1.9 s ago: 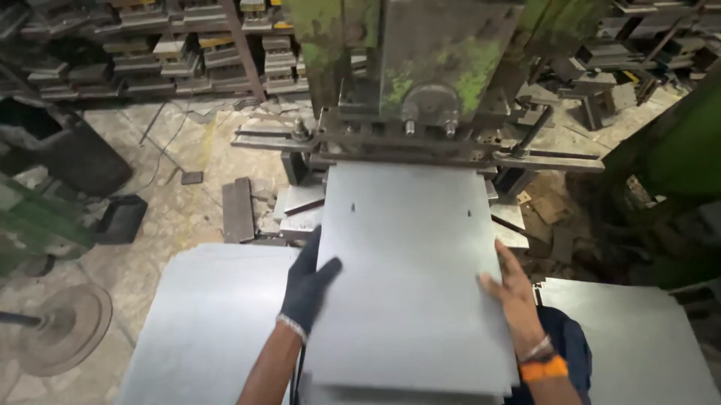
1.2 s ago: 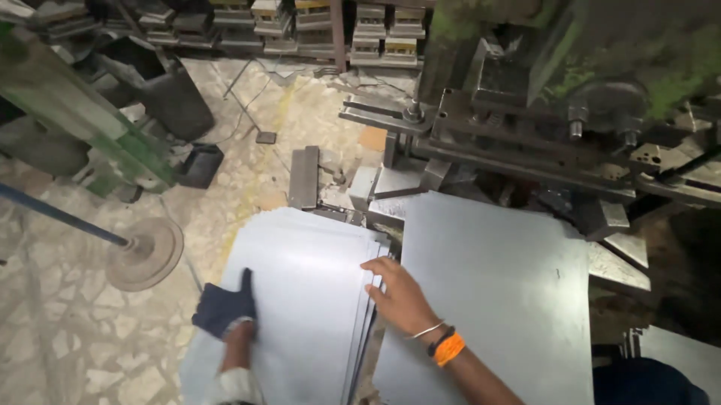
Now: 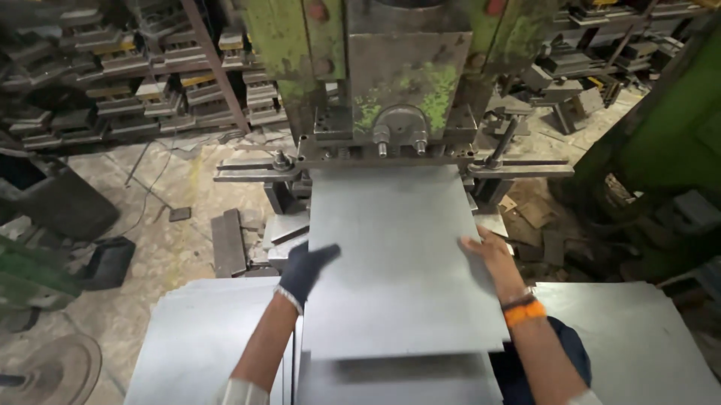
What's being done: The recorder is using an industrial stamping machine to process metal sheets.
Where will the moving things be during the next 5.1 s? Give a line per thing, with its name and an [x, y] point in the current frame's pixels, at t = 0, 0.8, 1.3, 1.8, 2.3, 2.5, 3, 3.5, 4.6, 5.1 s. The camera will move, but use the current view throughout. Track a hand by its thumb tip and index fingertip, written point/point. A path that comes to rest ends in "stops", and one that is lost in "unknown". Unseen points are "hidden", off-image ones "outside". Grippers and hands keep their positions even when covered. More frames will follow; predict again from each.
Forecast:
grey metal sheet: [397, 259] [390, 229] [390, 238] [388, 330] stops
grey metal sheet: [208, 343] [208, 343] [208, 343] [208, 343] [208, 343] [208, 343] [155, 388] [356, 296] [397, 235] [398, 235]
left hand: [338, 249]/[328, 242] [334, 209]/[322, 210] [340, 208]/[323, 210] [318, 319]/[309, 289] [210, 312]/[206, 302] [177, 357]/[132, 364] [75, 343]/[70, 369] [259, 272]/[269, 263] [338, 208]/[327, 209] [338, 206]/[328, 209]
right hand: [464, 240]/[472, 229] [446, 201]/[449, 195] [446, 205]/[448, 195] [458, 312]/[462, 281] [307, 315]/[297, 304] [261, 365]/[255, 352] [263, 343]/[253, 325] [437, 294]/[449, 312] [462, 214]/[466, 206] [458, 213]/[461, 202]

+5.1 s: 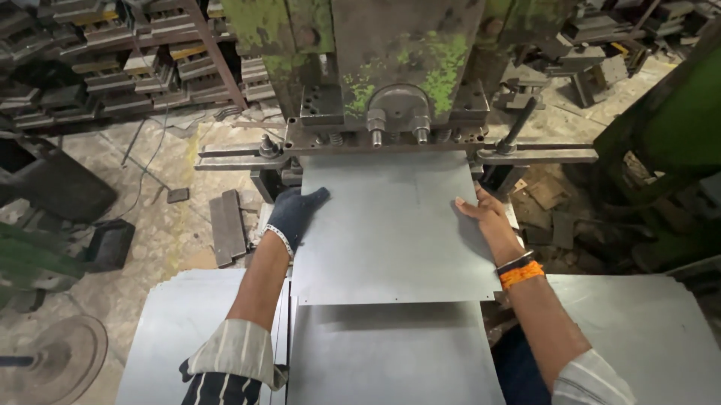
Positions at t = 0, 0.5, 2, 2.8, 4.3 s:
grey metal sheet: [391, 227] [383, 229] [368, 381] stops
grey metal sheet: [197, 332] [197, 332] [197, 332] [197, 332] [316, 326]
left hand: [325, 195]/[315, 197] [322, 197]/[312, 201] [138, 371]/outside [183, 389]/[135, 397] [202, 386]/[216, 365]
right hand: [458, 202]/[461, 189] [449, 198]/[452, 189] [219, 399]/[213, 389] outside/[275, 367] [392, 329]/[404, 305]

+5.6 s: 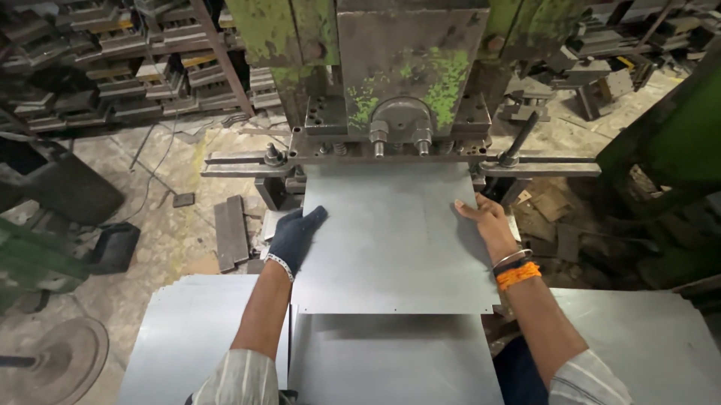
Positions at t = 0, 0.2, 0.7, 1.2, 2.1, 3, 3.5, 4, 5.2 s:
grey metal sheet: [391, 236] [390, 236] [392, 240] [389, 302] [389, 342] stops
grey metal sheet: [197, 340] [197, 340] [197, 340] [197, 340] [197, 340] [166, 397] [352, 300] [397, 228] [395, 231]
left hand: [326, 210]/[317, 211] [321, 211]/[313, 210] [329, 208]/[316, 208] [317, 299]/[302, 278] [127, 380]/[83, 387] [67, 376]/[72, 404] [253, 316]/[262, 300] [334, 208]/[323, 205] [331, 199]/[322, 200]
right hand: [458, 205]/[464, 201] [460, 206]/[468, 211] [459, 204]/[462, 200] [462, 285]/[472, 252] [257, 374]/[292, 355] [243, 370]/[244, 355] [436, 289]/[445, 304] [472, 201]/[477, 189] [461, 193]/[461, 191]

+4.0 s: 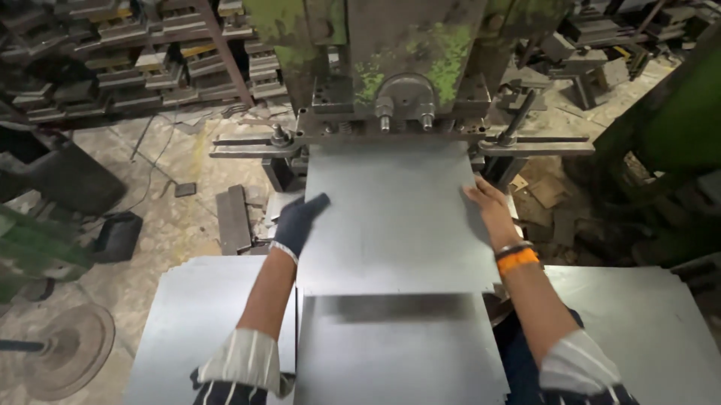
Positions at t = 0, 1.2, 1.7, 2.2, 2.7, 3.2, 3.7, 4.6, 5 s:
grey metal sheet: [392, 217] [390, 219] [388, 253] [369, 326] stops
grey metal sheet: [208, 328] [208, 328] [208, 328] [208, 328] [208, 328] [183, 375] [328, 300] [382, 214] [373, 219]
left hand: [329, 197]/[319, 195] [327, 189]/[317, 190] [329, 242]/[311, 223] [258, 293]/[260, 292] [153, 345]/[113, 350] [166, 345]/[150, 349] [257, 311]/[262, 296] [320, 198]/[311, 197] [312, 197]/[304, 196]
right hand: [466, 190]/[471, 179] [455, 182]/[456, 180] [461, 232]/[465, 209] [378, 275]/[371, 255] [272, 341]/[299, 331] [221, 343]/[232, 341] [415, 271]/[430, 253] [449, 182]/[452, 177] [438, 184]/[440, 180]

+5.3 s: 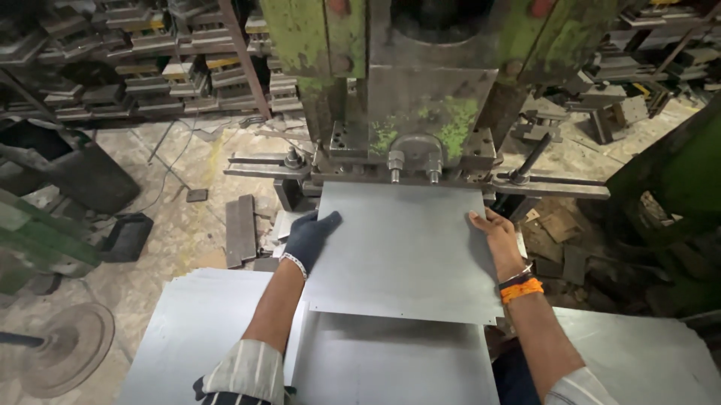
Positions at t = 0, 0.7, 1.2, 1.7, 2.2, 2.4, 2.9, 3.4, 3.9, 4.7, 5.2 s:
grey metal sheet: [401, 250] [383, 345] [383, 345] [383, 345] [383, 345] [383, 345] [383, 345] [383, 345] [383, 345] [383, 345] hidden
grey metal sheet: [203, 335] [203, 335] [203, 335] [192, 390] [276, 366] [371, 323] [414, 287] [423, 241] [420, 243] [413, 247] [419, 340]
left hand: [340, 219]/[330, 214] [285, 333]/[281, 298] [165, 335]/[122, 333] [206, 360]/[174, 354] [199, 354]/[211, 344] [304, 315]/[300, 301] [340, 265]/[331, 252] [353, 213]/[345, 210] [353, 216]/[344, 213] [349, 216]/[339, 215] [336, 322]/[327, 290]
right hand: [472, 215]/[477, 220] [473, 327]/[478, 293] [273, 346]/[280, 344] [253, 386]/[279, 372] [353, 323]/[355, 311] [459, 295]/[463, 289] [467, 268]/[478, 264] [487, 209]/[486, 205] [483, 212]/[486, 205] [478, 212]/[480, 210] [485, 312]/[490, 284]

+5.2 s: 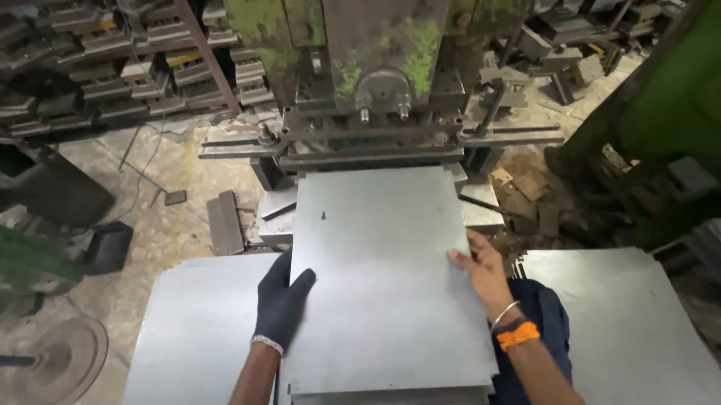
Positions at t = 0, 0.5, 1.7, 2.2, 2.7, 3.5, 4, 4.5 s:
stack of grey metal sheets: hidden [388, 306] [481, 305] [636, 329] [601, 313] [592, 338] stops
left hand: [309, 280]/[299, 253] [334, 269]/[300, 265] unknown
right hand: [453, 256]/[456, 230] [428, 274]/[447, 256] [543, 314]/[534, 328] outside [657, 299]/[697, 305] [433, 244]/[435, 229] [267, 298]/[268, 287] [284, 346]/[309, 337]

